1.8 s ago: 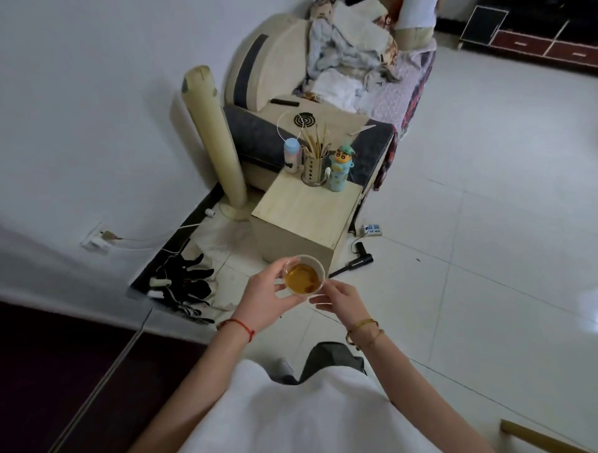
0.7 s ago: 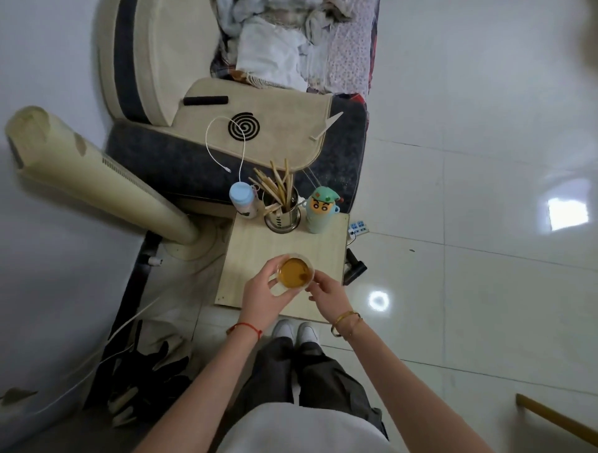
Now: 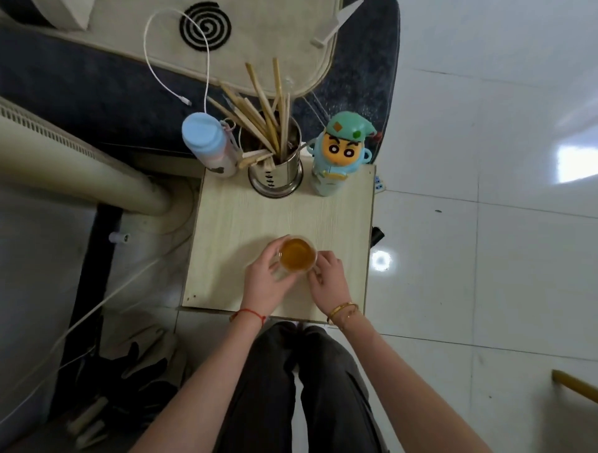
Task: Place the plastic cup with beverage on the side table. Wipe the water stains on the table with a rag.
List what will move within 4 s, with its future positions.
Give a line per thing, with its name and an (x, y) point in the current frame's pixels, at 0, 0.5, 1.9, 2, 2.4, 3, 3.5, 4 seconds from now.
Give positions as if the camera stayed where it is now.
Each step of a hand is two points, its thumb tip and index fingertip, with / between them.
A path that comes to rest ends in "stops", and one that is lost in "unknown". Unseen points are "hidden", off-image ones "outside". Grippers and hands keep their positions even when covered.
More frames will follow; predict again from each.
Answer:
clear plastic cup of amber drink: (296, 256) (295, 259) (344, 399) (344, 399) hidden hidden hidden hidden
left hand: (304, 271)/(291, 239) (301, 277)/(284, 238) outside outside unknown
right hand: (311, 269)/(303, 260) (314, 280)/(313, 255) outside outside unknown

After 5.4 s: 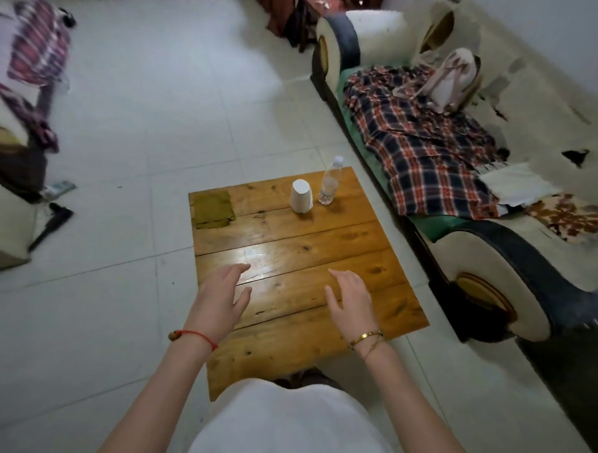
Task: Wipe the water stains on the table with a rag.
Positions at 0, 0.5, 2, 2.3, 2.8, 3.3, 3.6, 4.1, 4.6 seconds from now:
olive-yellow rag: (212, 208) (212, 208) (213, 210) (221, 215) (252, 235) (319, 263) (339, 272) (341, 273) (345, 275)
left hand: (250, 287)/(249, 263) (245, 273)/(236, 253) (201, 219)/(197, 220) (211, 224)/(205, 223) (227, 252)/(218, 239) (274, 298)/(265, 282) (289, 309)/(280, 291) (296, 312)/(287, 294) (294, 308)/(286, 292)
right hand: (326, 287)/(329, 271) (311, 248)/(309, 238) (222, 213)/(226, 213) (229, 214)/(233, 214) (257, 227)/(258, 230) (329, 261)/(329, 260) (352, 270)/(351, 268) (351, 284)/(355, 269) (333, 282)/(332, 265)

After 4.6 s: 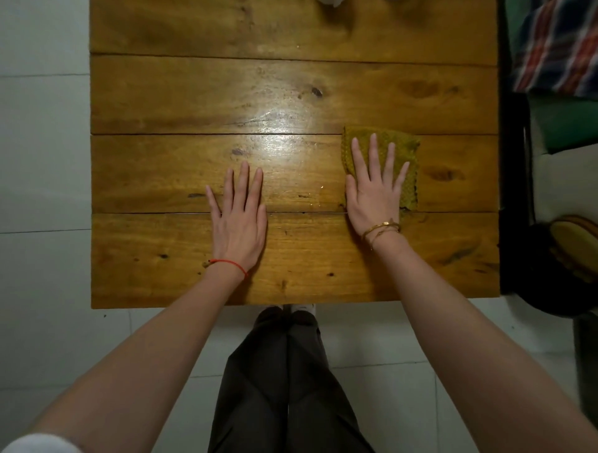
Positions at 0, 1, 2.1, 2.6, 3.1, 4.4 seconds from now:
olive-yellow rag: (380, 168) (376, 230) (367, 162) (356, 148) (351, 139) (325, 181)
left hand: (261, 204)/(253, 170) (258, 220)/(252, 187) (246, 193)/(240, 156) stops
right hand: (350, 175)/(359, 142) (349, 233)/(357, 202) (338, 168)/(345, 136) (327, 155)/(333, 124) (324, 146)/(330, 114) (291, 194)/(299, 159)

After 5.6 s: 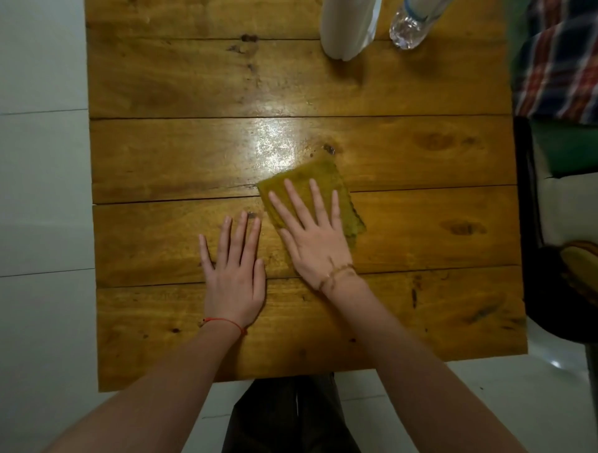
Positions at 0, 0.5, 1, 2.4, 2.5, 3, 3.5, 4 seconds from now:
olive-yellow rag: (311, 201) (307, 182) (364, 249) (287, 301) (262, 267) (118, 12) outside outside
left hand: (259, 259)/(252, 221) (259, 258)/(252, 220) (254, 268)/(246, 233) (260, 299)/(249, 295) (236, 263)/(223, 253) (97, 31)/(74, 7) (96, 25)/outside (84, 45)/(70, 5)
right hand: (283, 229)/(279, 193) (273, 199)/(275, 163) (323, 249)/(337, 214) (298, 292)/(316, 275) (278, 258)/(296, 246) (165, 38)/(181, 12) (154, 11)/outside (187, 24)/(198, 6)

